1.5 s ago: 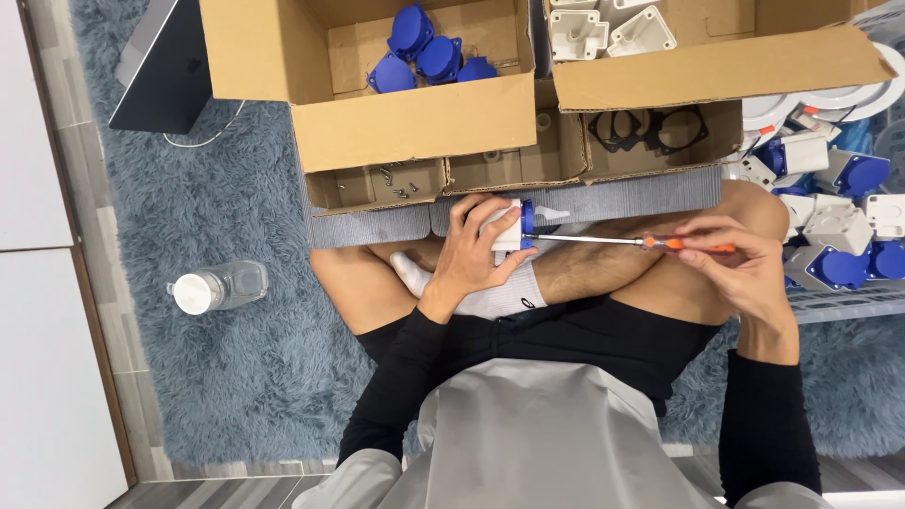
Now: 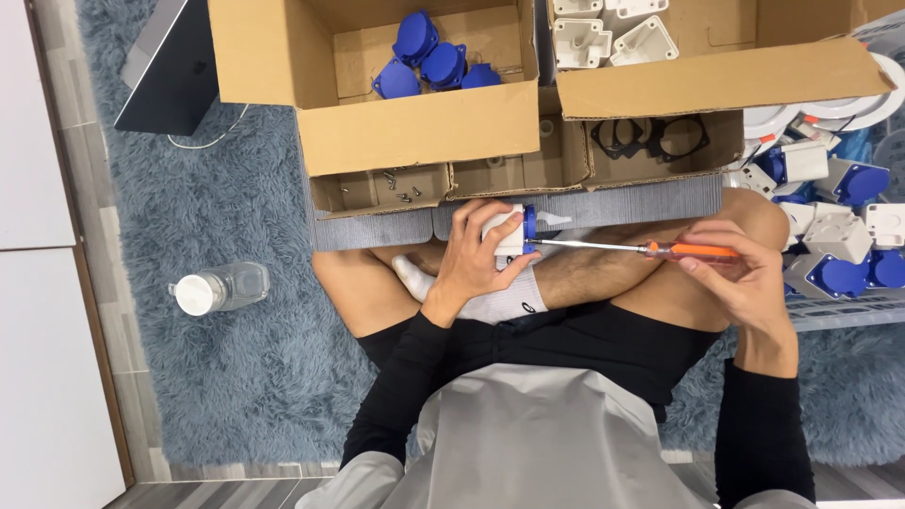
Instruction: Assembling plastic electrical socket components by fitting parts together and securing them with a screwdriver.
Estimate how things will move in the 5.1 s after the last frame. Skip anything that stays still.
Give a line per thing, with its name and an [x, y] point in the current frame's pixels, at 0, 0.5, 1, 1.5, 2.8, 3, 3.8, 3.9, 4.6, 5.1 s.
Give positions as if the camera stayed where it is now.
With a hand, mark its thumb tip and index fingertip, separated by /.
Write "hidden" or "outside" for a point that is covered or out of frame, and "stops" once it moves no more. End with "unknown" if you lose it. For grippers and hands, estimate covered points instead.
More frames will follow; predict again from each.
orange-handled screwdriver: [649, 249] [649, 251] [649, 252] [650, 252] [651, 247] [650, 250] [649, 247] [649, 246] [646, 257] [588, 255]
small metal screw: hidden hidden hidden hidden hidden hidden hidden hidden [532, 247] [475, 248]
left hand: [538, 249]/[519, 214] [536, 248]/[518, 213] [536, 249]/[517, 212] [535, 248]/[518, 213] [536, 247]/[516, 209] [535, 246]/[515, 208] [535, 246]/[515, 207] [536, 246]/[515, 207] [500, 260]/[498, 221] [467, 249]/[486, 226]
right hand: [684, 265]/[687, 239] [683, 261]/[686, 244] [695, 245]/[683, 245] [679, 274]/[684, 239] [689, 263]/[694, 242] [700, 243]/[685, 238] [692, 254]/[690, 239] [690, 260]/[691, 244] [682, 277]/[693, 270] [626, 271]/[629, 263]

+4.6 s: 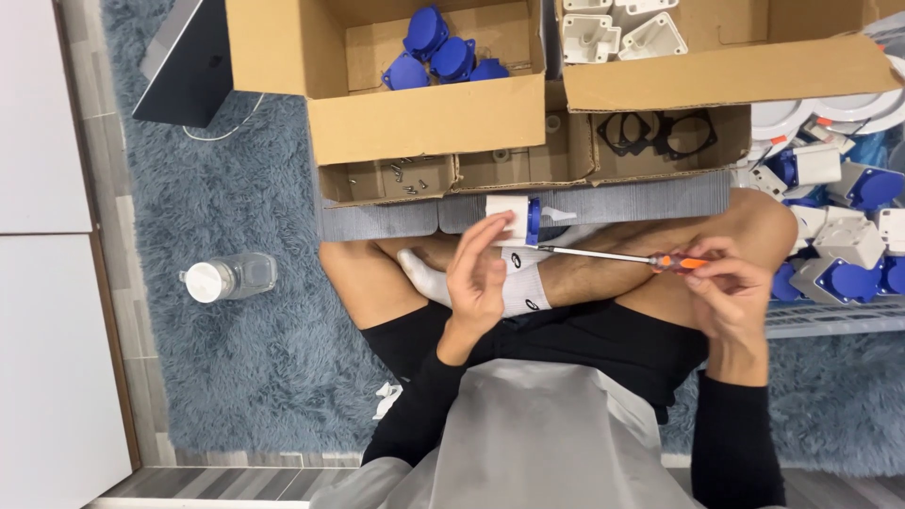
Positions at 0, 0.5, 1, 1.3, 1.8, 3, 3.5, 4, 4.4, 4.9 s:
orange-handled screwdriver: [653, 260] [595, 257] [617, 261] [626, 258] [678, 250] [676, 255] [669, 253] [665, 250] [660, 248] [651, 250]
small metal screw: [539, 247] [482, 245] hidden hidden hidden hidden hidden hidden hidden hidden
left hand: [506, 258]/[505, 219] [473, 246]/[493, 224] [458, 250]/[438, 252] [409, 195]/[406, 177] [413, 183]/[406, 181] [538, 246]/[497, 213] [524, 240]/[498, 225] [537, 245]/[532, 227] [533, 242]/[537, 223] [529, 243]/[540, 218]
right hand: [689, 281]/[700, 274] [632, 274]/[636, 266] [655, 280]/[662, 270] [662, 285]/[673, 271] [717, 282]/[733, 261] [757, 256]/[756, 248] [747, 255]/[751, 248] [737, 251]/[742, 242] [724, 250]/[732, 240] [703, 250]/[703, 244]

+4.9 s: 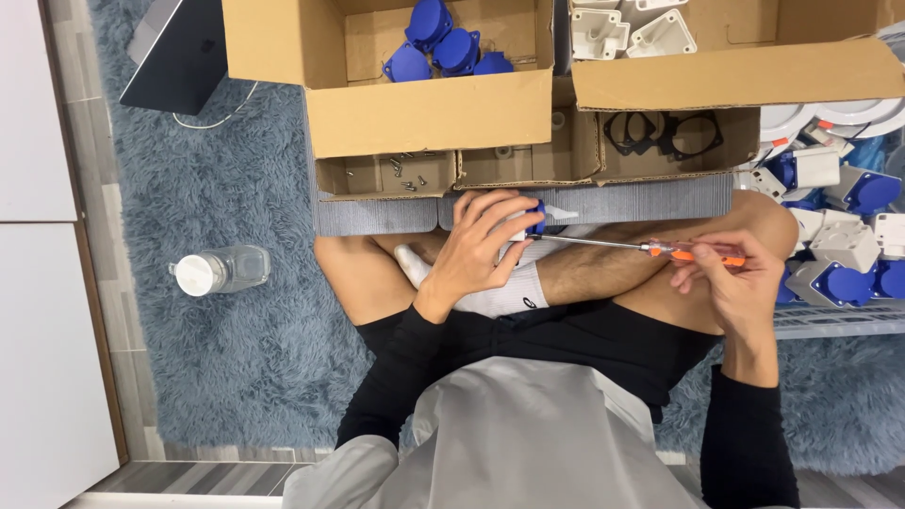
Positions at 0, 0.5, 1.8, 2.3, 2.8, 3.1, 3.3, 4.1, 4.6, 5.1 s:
right hand: [703, 249]/[703, 243] [690, 271]/[712, 263] [696, 256]/[698, 242] [703, 233]/[681, 247] [697, 257]/[703, 246] [699, 231]/[681, 256] [695, 246]/[690, 244] [701, 237]/[683, 245] [691, 265]/[698, 250] [693, 249]/[691, 238]

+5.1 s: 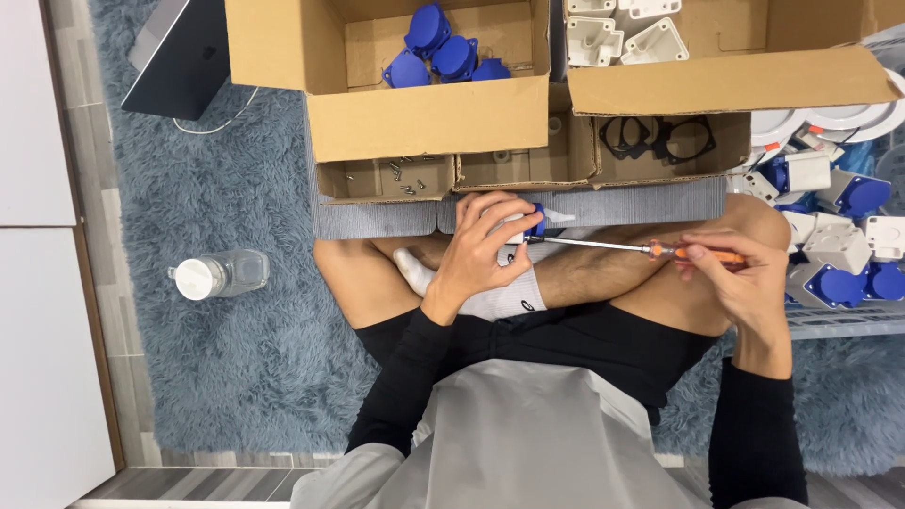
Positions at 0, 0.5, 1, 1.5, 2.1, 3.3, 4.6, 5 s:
orange-handled screwdriver: [651, 249] [650, 249] [650, 247] [650, 249] [661, 251] [683, 246] [659, 249] [657, 247]
left hand: [525, 244]/[540, 218] [526, 243]/[540, 219] [526, 243]/[538, 218] [526, 241]/[538, 218] [530, 237]/[539, 228] [534, 241]/[484, 194] [538, 239]/[535, 222] [535, 241]/[539, 223]
right hand: [691, 250]/[689, 239] [693, 246]/[685, 235] [684, 261]/[691, 243] [698, 253]/[692, 238] [706, 270]/[706, 247] [758, 253]/[759, 242] [724, 253]/[724, 243] [723, 249]/[722, 239]

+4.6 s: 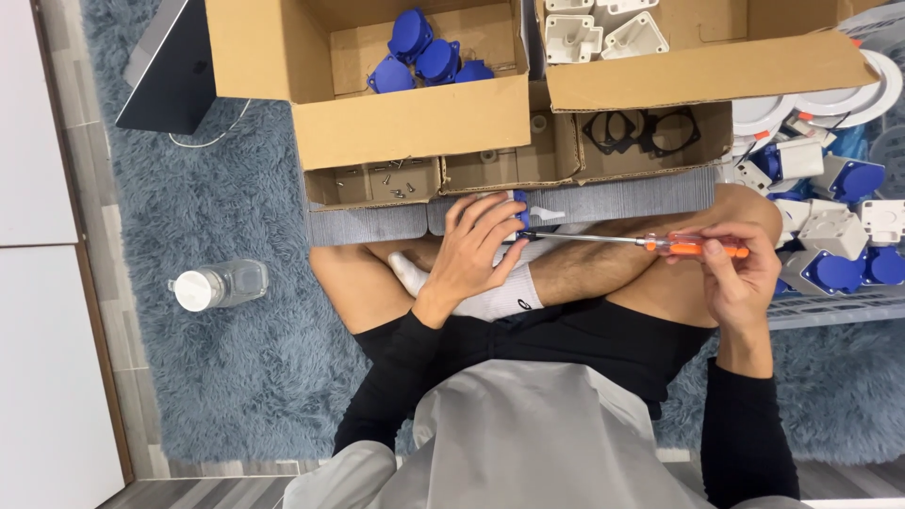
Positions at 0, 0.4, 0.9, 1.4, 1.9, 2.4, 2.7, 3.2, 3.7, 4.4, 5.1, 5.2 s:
right hand: [711, 244]/[711, 234] [710, 239]/[709, 230] [699, 235]/[693, 236] [684, 256]/[699, 247] [678, 246]/[681, 227] [687, 230]/[677, 226] [679, 251]/[691, 233] [683, 234]/[680, 223] [690, 228]/[678, 222] [685, 226]/[671, 222] [672, 250]/[675, 225] [676, 253]/[681, 231]

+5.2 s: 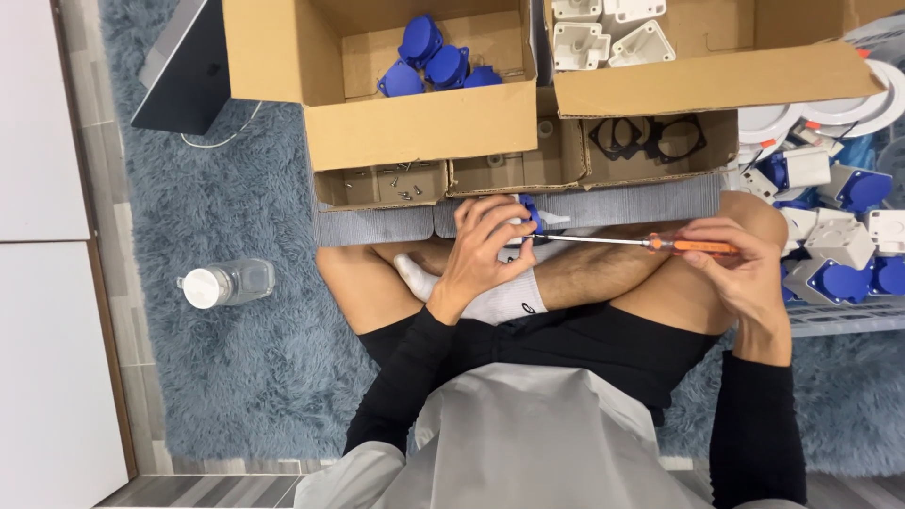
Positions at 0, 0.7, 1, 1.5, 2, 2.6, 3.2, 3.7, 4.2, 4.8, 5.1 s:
orange-handled screwdriver: [649, 242] [665, 235] [671, 215] [649, 206] stops
blue socket insert with lid: [532, 216] [527, 221] [530, 224] [530, 224] [530, 225] [506, 239] [504, 233] [496, 248] [523, 281] [445, 281] [453, 285]
black rubber gasket: hidden hidden hidden hidden hidden hidden hidden [506, 252] [533, 281] [680, 140] [680, 140]
left hand: [528, 239]/[531, 228] [515, 235]/[523, 222] [439, 206]/[442, 201] [441, 211]/[417, 204] [511, 249]/[537, 217] [527, 260]/[499, 210] [534, 255]/[498, 199] [514, 279]/[495, 213] [533, 316]/[520, 247] [472, 311]/[417, 261] [481, 316]/[447, 256]
right hand: [683, 259]/[688, 237] [697, 256]/[709, 231] [703, 237]/[719, 212] [680, 222]/[686, 203] [667, 217]/[686, 196] [667, 216]/[698, 194] [525, 251]/[530, 227] [534, 253]/[539, 231] [550, 263]/[543, 264] [702, 167]/[698, 163] [660, 200]/[660, 194]

